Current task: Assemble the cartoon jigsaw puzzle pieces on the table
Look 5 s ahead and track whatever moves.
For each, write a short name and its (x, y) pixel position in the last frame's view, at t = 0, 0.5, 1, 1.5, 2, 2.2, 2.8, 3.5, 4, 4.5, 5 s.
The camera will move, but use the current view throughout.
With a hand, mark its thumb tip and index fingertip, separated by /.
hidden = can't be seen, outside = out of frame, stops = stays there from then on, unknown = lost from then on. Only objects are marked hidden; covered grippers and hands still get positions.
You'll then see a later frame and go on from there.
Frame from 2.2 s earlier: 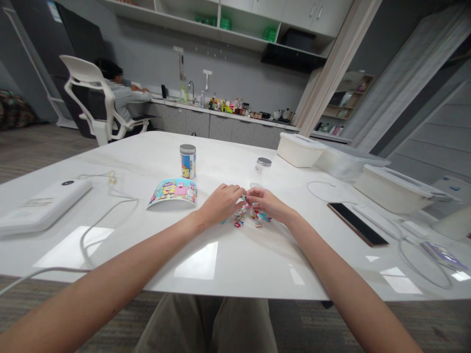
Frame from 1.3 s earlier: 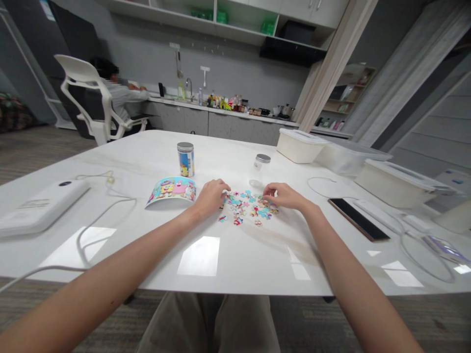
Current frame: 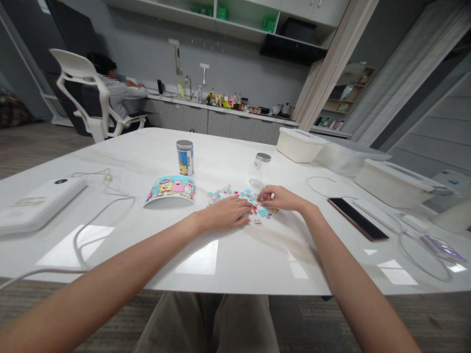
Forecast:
left hand: (250, 221)/(255, 216) (250, 220)/(254, 218) (249, 217)/(246, 215) (247, 218)/(249, 218) (246, 215)/(244, 217) (245, 214)/(243, 217) (245, 212)/(244, 218) (244, 212)/(242, 215) (241, 206)/(242, 211) (239, 206)/(241, 207) (245, 210)/(244, 212)
right hand: (264, 205)/(258, 202) (255, 206)/(252, 205) (261, 207)/(255, 206) (253, 209)/(250, 206) (253, 208)/(251, 207) (252, 207)/(252, 208) (254, 208)/(253, 209) (253, 205)/(253, 208) (249, 207)/(249, 208) (251, 202)/(251, 205) (264, 195)/(263, 196)

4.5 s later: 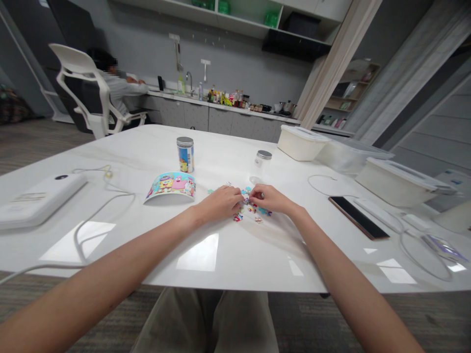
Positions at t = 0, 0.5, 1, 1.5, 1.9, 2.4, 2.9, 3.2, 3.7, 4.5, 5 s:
right hand: (251, 200)/(251, 203) (265, 193)/(263, 194) (261, 202)/(262, 201) (248, 201)/(250, 200) (254, 182)/(252, 192) (270, 182)/(268, 189) (273, 198)/(269, 197) (271, 201)/(266, 197) (264, 200)/(265, 198) (253, 189)/(251, 192) (261, 197)/(261, 198)

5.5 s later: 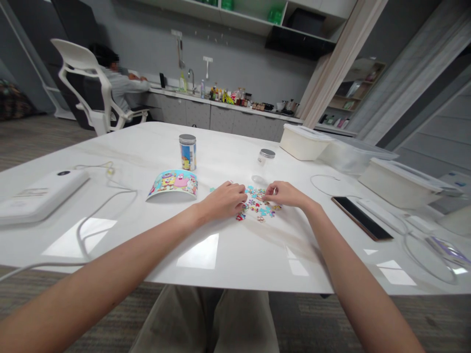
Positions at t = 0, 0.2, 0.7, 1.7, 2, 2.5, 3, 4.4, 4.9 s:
pile of colorful jigsaw puzzle pieces: (252, 203) (252, 203) (252, 203) (242, 201) (237, 201) (233, 201) (235, 201) stops
left hand: (241, 204)/(240, 206) (241, 204)/(240, 206) (241, 203)/(240, 205) (210, 180)/(212, 185) (218, 192)/(214, 190) (222, 206)/(226, 193) (232, 205)/(230, 194) (234, 218)/(234, 193) (235, 219)/(234, 195)
right hand: (263, 197)/(267, 199) (262, 201)/(266, 201) (262, 201)/(267, 202) (262, 192)/(259, 193) (248, 198)/(247, 187) (236, 206)/(234, 188) (237, 206)/(235, 188) (244, 203)/(238, 202) (245, 202)/(240, 204)

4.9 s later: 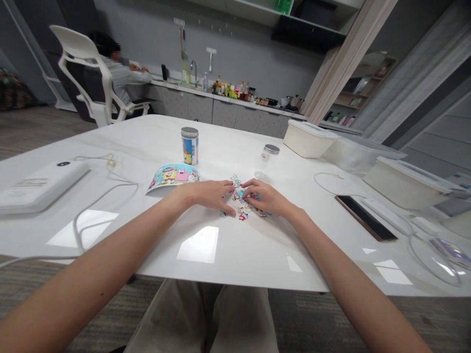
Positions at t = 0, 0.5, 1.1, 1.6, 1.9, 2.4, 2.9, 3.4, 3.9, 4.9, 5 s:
left hand: (237, 215)/(236, 191) (237, 208)/(236, 192) (231, 212)/(233, 191) (228, 203)/(233, 190) (226, 201)/(233, 204) (227, 203)/(230, 204) stops
right hand: (247, 199)/(242, 200) (247, 199)/(241, 200) (245, 200)/(238, 198) (244, 202)/(238, 200) (242, 208)/(235, 201) (244, 206)/(240, 204) (244, 205)/(238, 203) (245, 205)/(240, 205) (244, 205)/(243, 206) (244, 191)/(240, 196) (244, 191)/(241, 195)

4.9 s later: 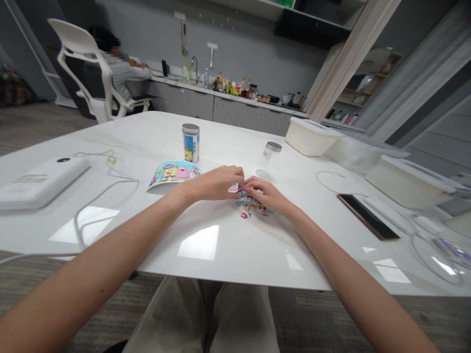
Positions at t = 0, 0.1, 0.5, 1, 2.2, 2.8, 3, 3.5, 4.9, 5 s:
left hand: (241, 194)/(242, 192) (242, 194)/(242, 191) (239, 190)/(243, 188) (238, 188)/(244, 188) (240, 193)/(241, 190) (242, 195)/(239, 192) (242, 197)/(239, 195) (241, 192)/(235, 196) (225, 206)/(218, 203) (224, 202)/(217, 201)
right hand: (245, 189)/(241, 194) (245, 188)/(243, 193) (243, 193)/(244, 193) (242, 195)/(246, 197) (243, 195)/(243, 194) (244, 196)/(244, 191) (244, 196)/(243, 192) (244, 192)/(244, 195) (272, 200)/(273, 197) (268, 201)/(269, 195)

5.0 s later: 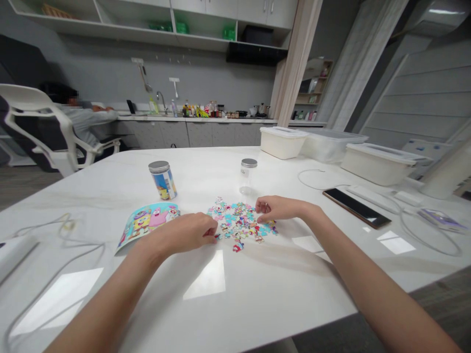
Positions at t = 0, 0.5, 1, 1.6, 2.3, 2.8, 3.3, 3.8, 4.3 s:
left hand: (212, 239)/(204, 241) (207, 220)/(206, 213) (226, 221)/(220, 206) (242, 238)/(244, 223) (242, 237)/(244, 222) (233, 228)/(230, 218) (231, 225)/(228, 213) (251, 253)/(256, 234) (244, 240)/(240, 229)
right hand: (260, 221)/(259, 214) (242, 215)/(235, 204) (247, 213)/(239, 204) (251, 207)/(242, 207) (248, 213)/(237, 210) (261, 206)/(258, 208) (254, 211)/(251, 212) (254, 206)/(250, 210) (259, 215)/(258, 214)

